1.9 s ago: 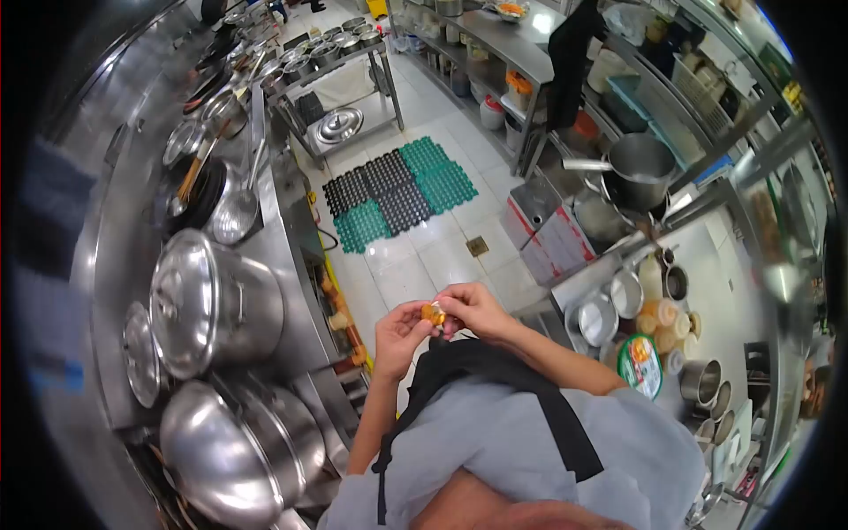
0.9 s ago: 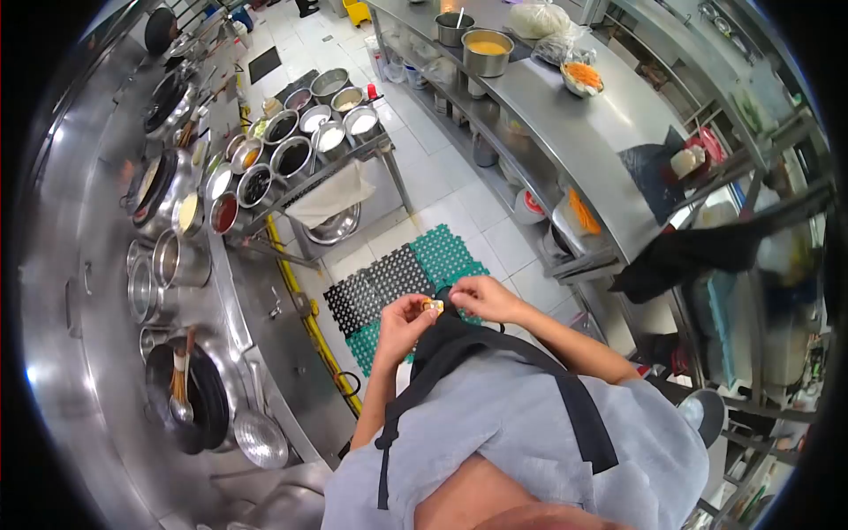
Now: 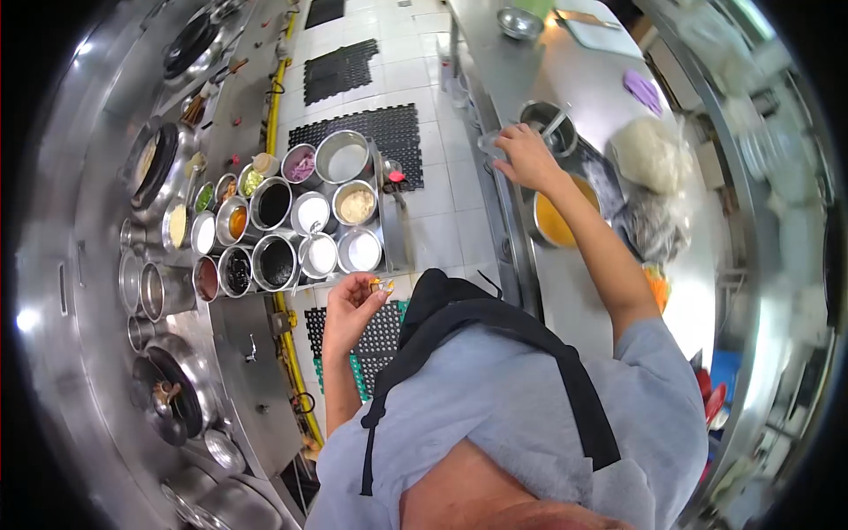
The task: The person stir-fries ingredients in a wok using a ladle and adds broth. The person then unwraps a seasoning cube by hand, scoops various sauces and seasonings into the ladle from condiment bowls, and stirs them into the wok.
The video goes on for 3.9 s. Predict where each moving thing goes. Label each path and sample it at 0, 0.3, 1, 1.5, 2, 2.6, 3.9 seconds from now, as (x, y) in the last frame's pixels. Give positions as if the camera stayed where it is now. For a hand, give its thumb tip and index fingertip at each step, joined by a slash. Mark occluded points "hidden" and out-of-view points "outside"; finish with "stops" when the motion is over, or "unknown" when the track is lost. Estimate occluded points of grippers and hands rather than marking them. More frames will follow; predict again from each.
seasoning cube in gold foil wrapper: (382, 285) (354, 209) (314, 74) (327, 23) (287, 28) (241, 59) (443, 7)
left hand: (384, 292)/(378, 279) (356, 214)/(349, 206) (325, 71)/(315, 72) (331, 20)/(323, 20) (285, 28)/(285, 28) (240, 60)/(241, 62) (441, 3)/(439, 9)
right hand: (501, 161)/(504, 151) (492, 131)/(501, 121) (448, 79)/(456, 78) (332, 23)/(325, 27) (291, 28)/(289, 31) (244, 55)/(244, 60) (313, 46)/(317, 51)

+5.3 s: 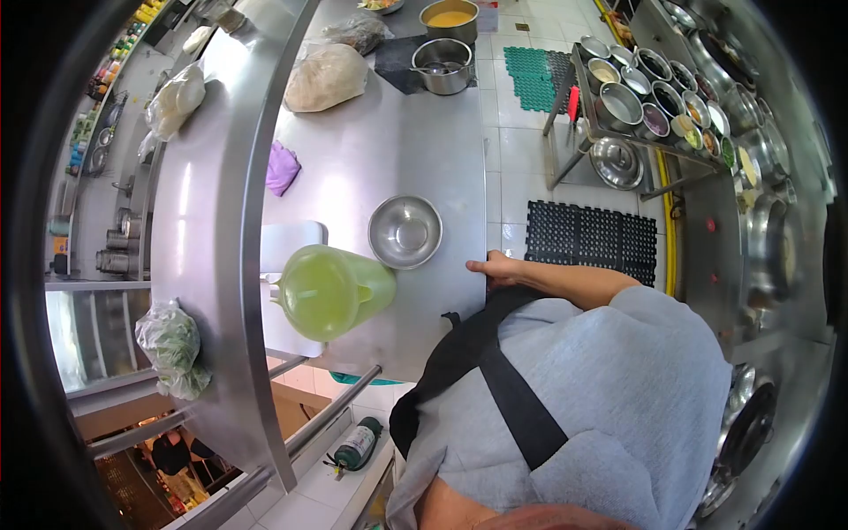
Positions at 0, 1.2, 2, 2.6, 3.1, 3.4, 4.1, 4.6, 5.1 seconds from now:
long steel ladle with wooden handle: (742, 328) (742, 328) (742, 328) (742, 328) (753, 330) (786, 335) (769, 124) (716, 79) (704, 86)
small metal spoon: hidden hidden hidden (642, 62) (642, 62) (636, 65) (615, 55) (616, 53) (606, 74)
left hand: (411, 370)/(417, 365) (354, 403)/(355, 401) (504, 255)/(501, 246) (573, 225)/(569, 214) (693, 155)/(689, 156) (654, 72)/(649, 73) (624, 59)/(616, 58) (633, 53)/(630, 52) (620, 68)/(618, 72)
right hand: (466, 264)/(470, 266) (548, 291)/(547, 289) (566, 260)/(563, 260) (708, 325)/(708, 327) (734, 339)/(732, 344) (765, 334)/(761, 339) (759, 148)/(759, 151) (721, 108)/(721, 110) (720, 122)/(720, 121)

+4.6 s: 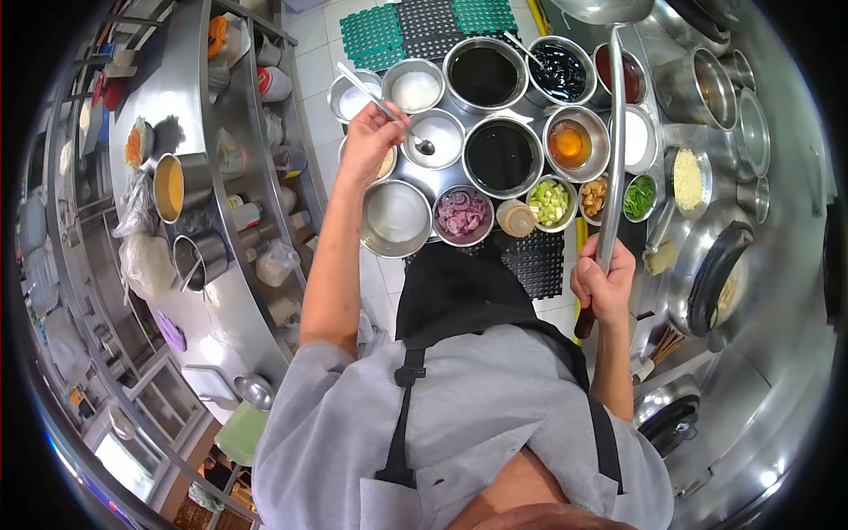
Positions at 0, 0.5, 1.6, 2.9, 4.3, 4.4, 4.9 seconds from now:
long steel ladle with wooden handle: (617, 146) (578, 156) (540, 196) (525, 188) (479, 220) (482, 216) (483, 228)
small metal spoon: (386, 109) (382, 148) (374, 147) (362, 99) (337, 178) (338, 178) (323, 181)
left hand: (402, 118)/(400, 113) (391, 145)/(392, 149) (369, 147)/(370, 148) (363, 97)/(360, 100) (338, 174)/(337, 177) (340, 175)/(339, 178) (316, 182)/(319, 184)
right hand: (583, 259)/(585, 254) (579, 267)/(581, 260) (578, 298)/(567, 278) (573, 294)/(559, 277) (553, 306)/(537, 290) stops

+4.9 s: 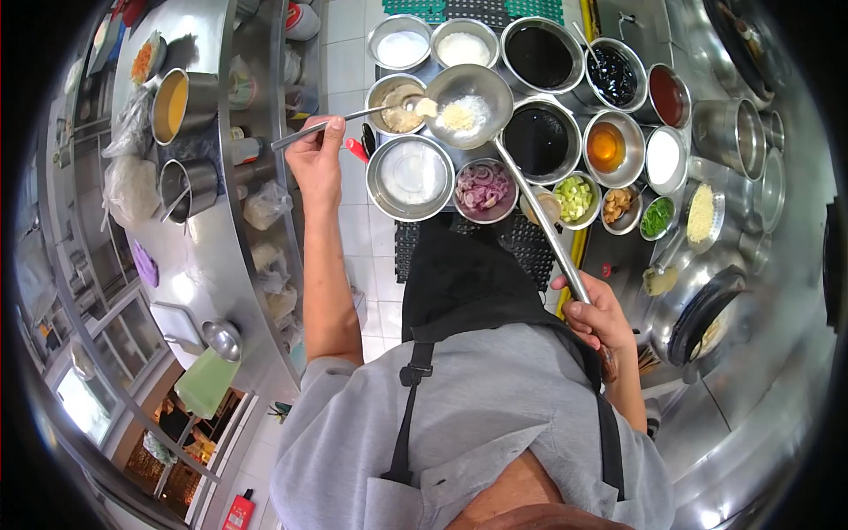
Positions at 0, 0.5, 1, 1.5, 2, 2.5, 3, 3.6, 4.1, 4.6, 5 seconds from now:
long steel ladle with wooden handle: (537, 208) (544, 209) (548, 218) (642, 246) (676, 269) (679, 246) (674, 219) (685, 231) (684, 222) (683, 215) (682, 210)
small metal spoon: (355, 117) (358, 126) (404, 113) (510, 117) (573, 132) (633, 152) (633, 152) (633, 152) (633, 152) hidden hidden
metal sauce spoon: (586, 44) (586, 44) (586, 44) (586, 44) (586, 44) (572, 55) (627, 59) (606, 70) (633, 68) (596, 74) (665, 91)
left hand: (341, 119)/(343, 122) (360, 124)/(358, 126) (356, 111)/(355, 116) (462, 104)/(448, 103) (583, 46)/(584, 24) (567, 47)/(563, 53) (617, 61)/(615, 57) (586, 65)/(588, 73) (606, 63)/(604, 62) (568, 69)/(570, 75) (635, 78)/(630, 72)
right hand: (571, 308)/(558, 287) (575, 312)/(563, 290) (576, 313)/(564, 295) (637, 346)/(626, 323) (656, 355)/(649, 334) (658, 324)/(651, 303) (661, 288)/(652, 266) (666, 296)/(658, 274) (669, 285)/(660, 264) unknown

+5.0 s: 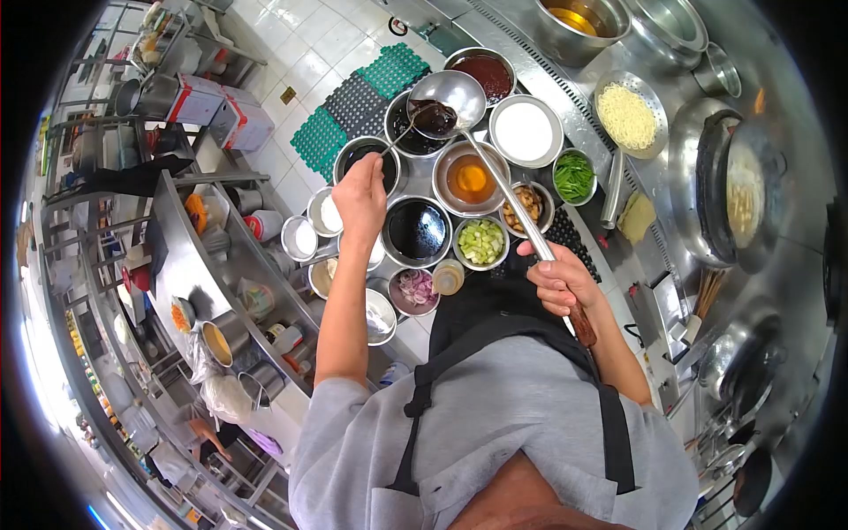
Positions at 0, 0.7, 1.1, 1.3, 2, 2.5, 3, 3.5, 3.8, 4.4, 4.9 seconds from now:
long steel ladle with wooden handle: (511, 197) (544, 202) (509, 206) (526, 206) (755, 275) (758, 277) (759, 277) (753, 281) (763, 285) (684, 230) (456, 203)
metal sauce spoon: (398, 139) (410, 149) (387, 138) (375, 130) (397, 156) stops
left hand: (376, 160)/(376, 155) (387, 170)/(394, 170) (368, 158)/(369, 153) (347, 159)/(354, 158) (615, 281)/(611, 270) (595, 303)/(588, 293) (586, 304)/(577, 299) (565, 301)/(559, 301) (559, 298)/(556, 298) (515, 313)/(515, 315) (465, 336)/(469, 334)
right hand: (543, 265)/(524, 253) (562, 284)/(549, 265) (544, 281)/(523, 266) (561, 286)/(539, 270) (736, 309)/(737, 300) (746, 302)/(744, 294) (749, 301)/(745, 290) (740, 330)/(746, 310) (744, 320)/(758, 307) (697, 319)/(683, 293) (509, 244)/(486, 217)

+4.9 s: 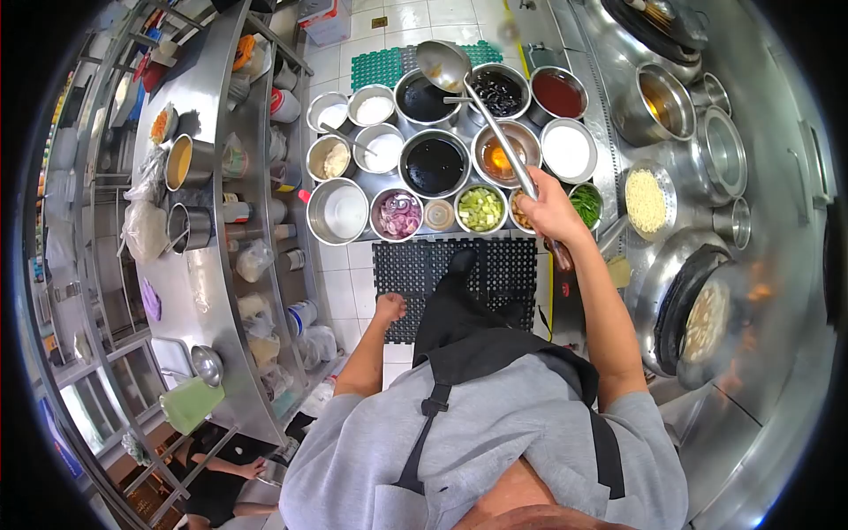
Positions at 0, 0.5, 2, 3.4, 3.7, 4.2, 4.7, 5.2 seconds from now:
long steel ladle with wooden handle: (504, 146) (487, 142) (701, 383) (691, 394) (688, 394) (687, 396) (686, 400) (685, 403)
sauce squeeze bottle with tan cap: (439, 215) (439, 215) (432, 217) (710, 321) (714, 323) (715, 328) stops
left hand: (401, 299)/(405, 300) (408, 283)/(411, 281) (455, 218)/(431, 208) (698, 327)/(707, 312) (701, 327)/(711, 313) (704, 327)/(714, 317) (709, 328)/(713, 323) (712, 327)/(717, 322)
right hand: (526, 201)/(517, 174) (512, 200)/(504, 175) (671, 410)/(679, 393) (656, 425)/(664, 408) (654, 424)/(663, 406) (654, 423)/(663, 405) (654, 426)/(662, 409) (653, 429)/(660, 412)

